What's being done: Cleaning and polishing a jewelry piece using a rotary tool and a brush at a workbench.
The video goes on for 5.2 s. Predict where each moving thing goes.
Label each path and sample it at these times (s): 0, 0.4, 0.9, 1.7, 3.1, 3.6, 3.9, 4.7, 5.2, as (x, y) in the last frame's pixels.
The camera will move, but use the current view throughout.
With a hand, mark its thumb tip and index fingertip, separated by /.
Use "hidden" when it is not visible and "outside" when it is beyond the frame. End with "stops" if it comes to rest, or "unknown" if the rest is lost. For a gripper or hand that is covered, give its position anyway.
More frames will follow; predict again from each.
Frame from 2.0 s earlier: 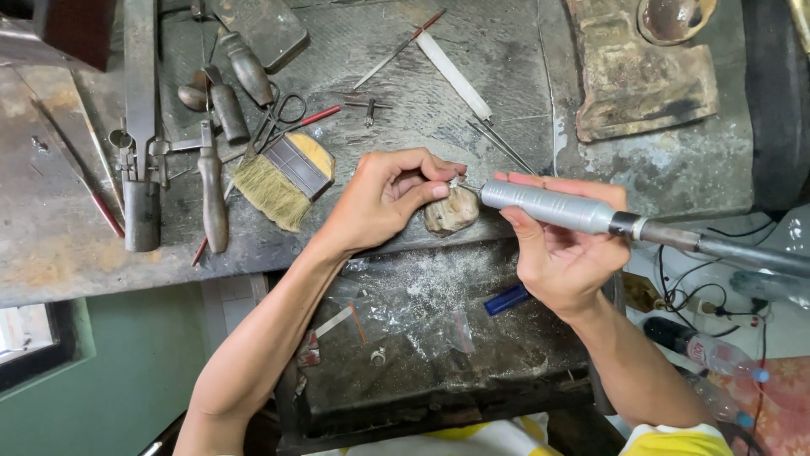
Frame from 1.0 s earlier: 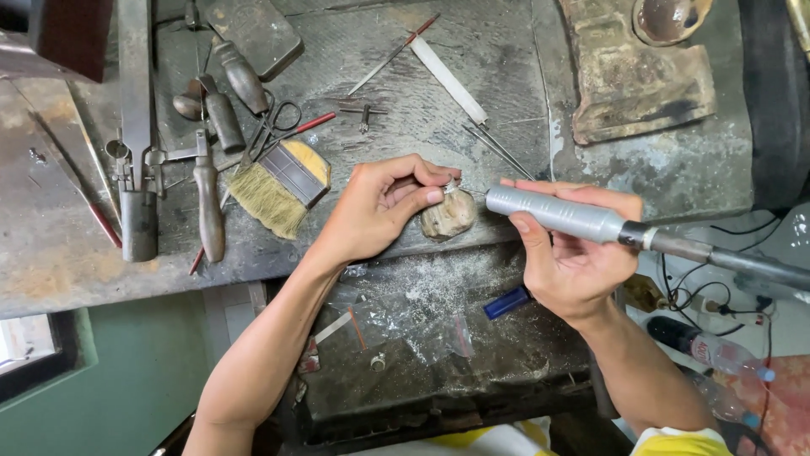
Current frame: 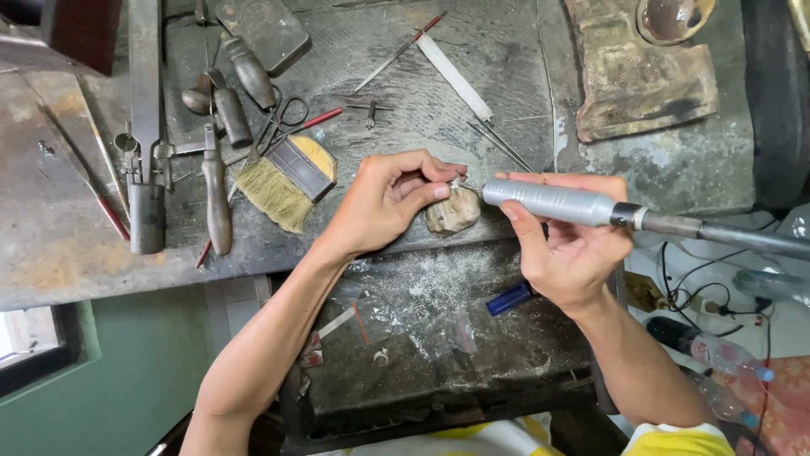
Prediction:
silver rotary tool handpiece: (558, 204) (572, 203) (563, 209) (557, 206) (608, 210) (596, 203) (587, 205) (571, 209) (571, 209)
small silver ring: (454, 184) (457, 183) (455, 183) (456, 183) (438, 171) (453, 183) stops
left hand: (449, 189)/(436, 194) (448, 189)/(442, 190) (448, 190)/(445, 188) (450, 189)/(442, 193) (427, 160)/(433, 167) (447, 194)/(458, 171) (447, 194)/(455, 182) (445, 192)/(451, 188) (443, 190)/(450, 186)
right hand: (503, 202)/(550, 179) (524, 202)/(563, 180) (514, 210)/(557, 186) (505, 206)/(551, 183) (562, 204)/(610, 189) (552, 202)/(603, 186) (548, 207)/(596, 192) (530, 211)/(575, 191) (532, 209)/(576, 190)

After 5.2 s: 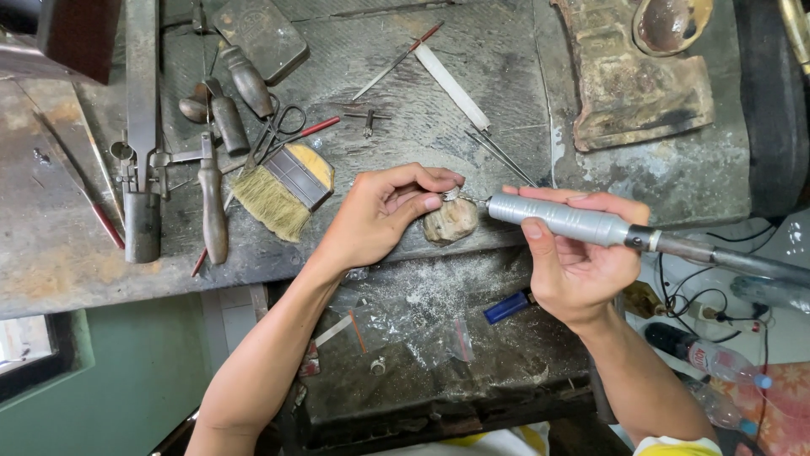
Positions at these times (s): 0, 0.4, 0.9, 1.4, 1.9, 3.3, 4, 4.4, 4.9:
right hand: (527, 220)/(571, 201) (526, 219)/(572, 202) (525, 221)/(571, 201) (514, 217)/(551, 194) (509, 220)/(555, 193) (521, 217)/(570, 197) (506, 214)/(547, 193) (510, 218)/(547, 193) (526, 212)/(564, 194)

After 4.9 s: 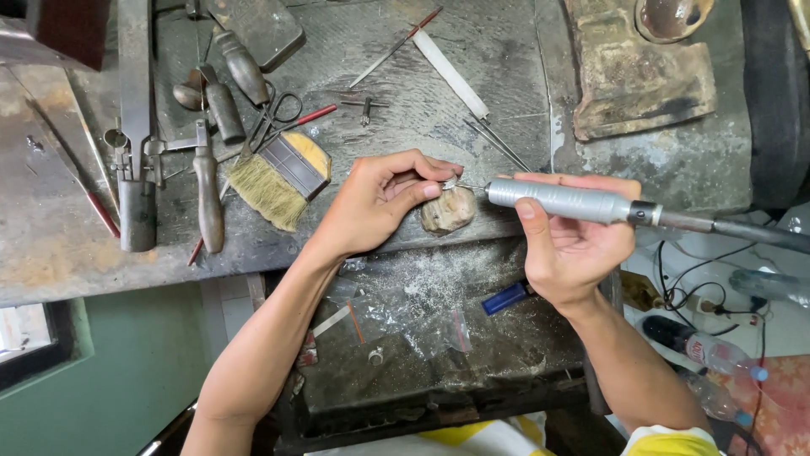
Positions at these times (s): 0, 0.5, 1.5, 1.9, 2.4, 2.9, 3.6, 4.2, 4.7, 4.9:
right hand: (524, 200)/(563, 182) (510, 199)/(553, 182) (537, 207)/(580, 194) (527, 208)/(570, 194) (508, 206)/(538, 187) (505, 206)/(541, 186) (521, 206)/(559, 185) (517, 204)/(548, 182) (509, 198)/(530, 181) (505, 202)/(531, 181)

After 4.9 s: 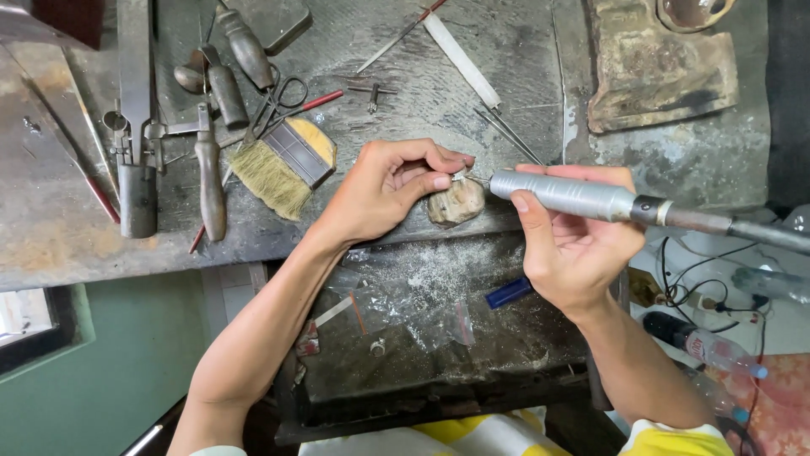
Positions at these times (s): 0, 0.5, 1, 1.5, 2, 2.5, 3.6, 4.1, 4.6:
silver rotary tool handpiece: (571, 196) (574, 203) (581, 203) (573, 201) (574, 202) (618, 204) (613, 204) stops
small silver ring: (458, 175) (459, 174) (459, 174) (458, 175) (459, 175) (460, 174) (438, 160) (439, 162) (448, 157)
left hand: (452, 180)/(449, 185) (451, 181)/(449, 184) (451, 179)/(449, 182) (453, 178)/(452, 185) (453, 180)/(449, 185) (449, 180)/(457, 177) (428, 145)/(427, 156) (432, 147)/(428, 161) (437, 162)/(439, 151)
right hand: (517, 194)/(545, 173) (517, 199)/(556, 176) (530, 197)/(562, 178) (519, 197)/(556, 177) (518, 198)/(553, 177) (570, 193)/(611, 177) (569, 194)/(609, 178) (569, 194)/(612, 180) (571, 193)/(617, 182)

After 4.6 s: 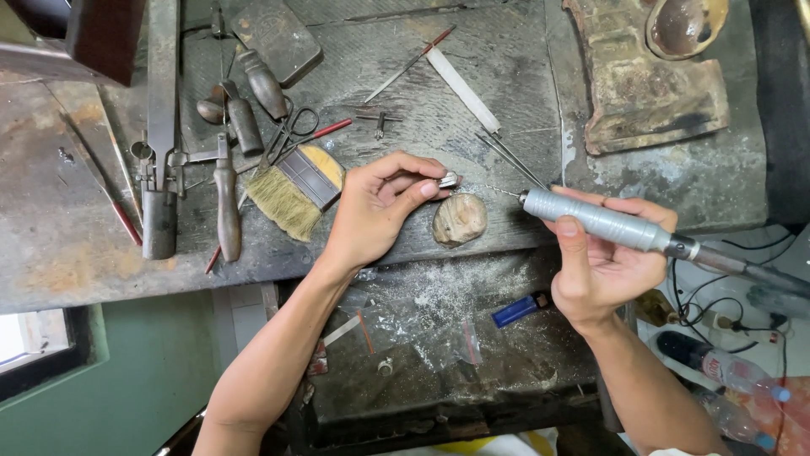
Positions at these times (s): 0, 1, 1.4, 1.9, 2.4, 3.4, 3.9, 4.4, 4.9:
silver rotary tool handpiece: (601, 223) (599, 222) (596, 222) (595, 222) (600, 216) (626, 95) stops
small silver ring: (447, 181) (441, 185) (440, 190) (438, 191) (440, 192) (432, 243) (412, 308) (400, 310) (412, 302)
flat brush with yellow handle: (296, 189) (296, 189) (296, 189) (296, 189) (296, 189) (296, 189) (291, 191) (351, 215) (458, 309)
left hand: (437, 187)/(439, 176) (429, 178)/(441, 175) (430, 173)/(449, 176) (429, 173)/(448, 177) (429, 176)/(449, 179) (434, 247)/(434, 208) (411, 312)/(404, 271) (403, 309)/(399, 274) (417, 315)/(418, 268)
right hand: (564, 215)/(608, 204) (561, 215)/(608, 204) (561, 215)/(609, 204) (558, 217)/(609, 207) (562, 210)/(611, 198) (550, 173)/(566, 120) (307, 231)/(322, 150) (378, 220)/(389, 194) (494, 312)/(487, 305)

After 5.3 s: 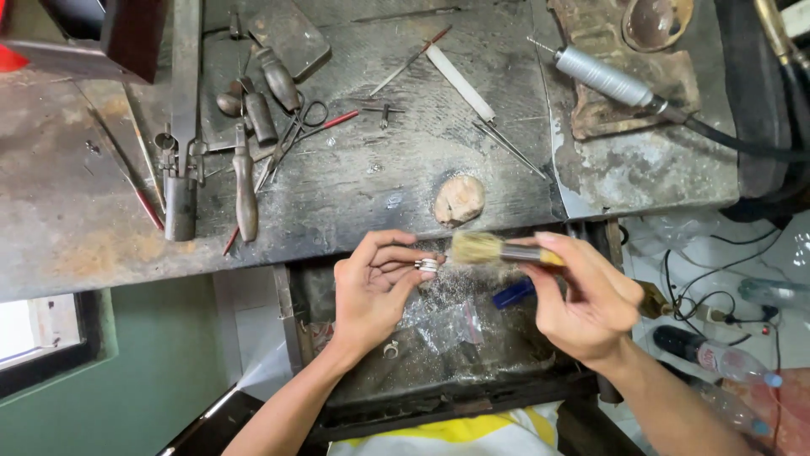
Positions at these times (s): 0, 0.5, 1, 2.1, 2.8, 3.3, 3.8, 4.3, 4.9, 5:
small silver ring: (427, 265) (463, 259) (456, 257) (457, 254) stops
flat brush with yellow handle: (504, 251) (472, 234) (469, 239) (471, 243) stops
left hand: (430, 274)/(416, 241) (482, 274)/(462, 240) (471, 269)/(452, 245) (466, 258)/(462, 243) (461, 255)/(462, 245) (460, 256)/(460, 242) stops
right hand: (527, 256)/(542, 241) (470, 251)/(462, 245) (464, 256)/(455, 246) (469, 248)/(465, 245) (474, 248)/(475, 250) stops

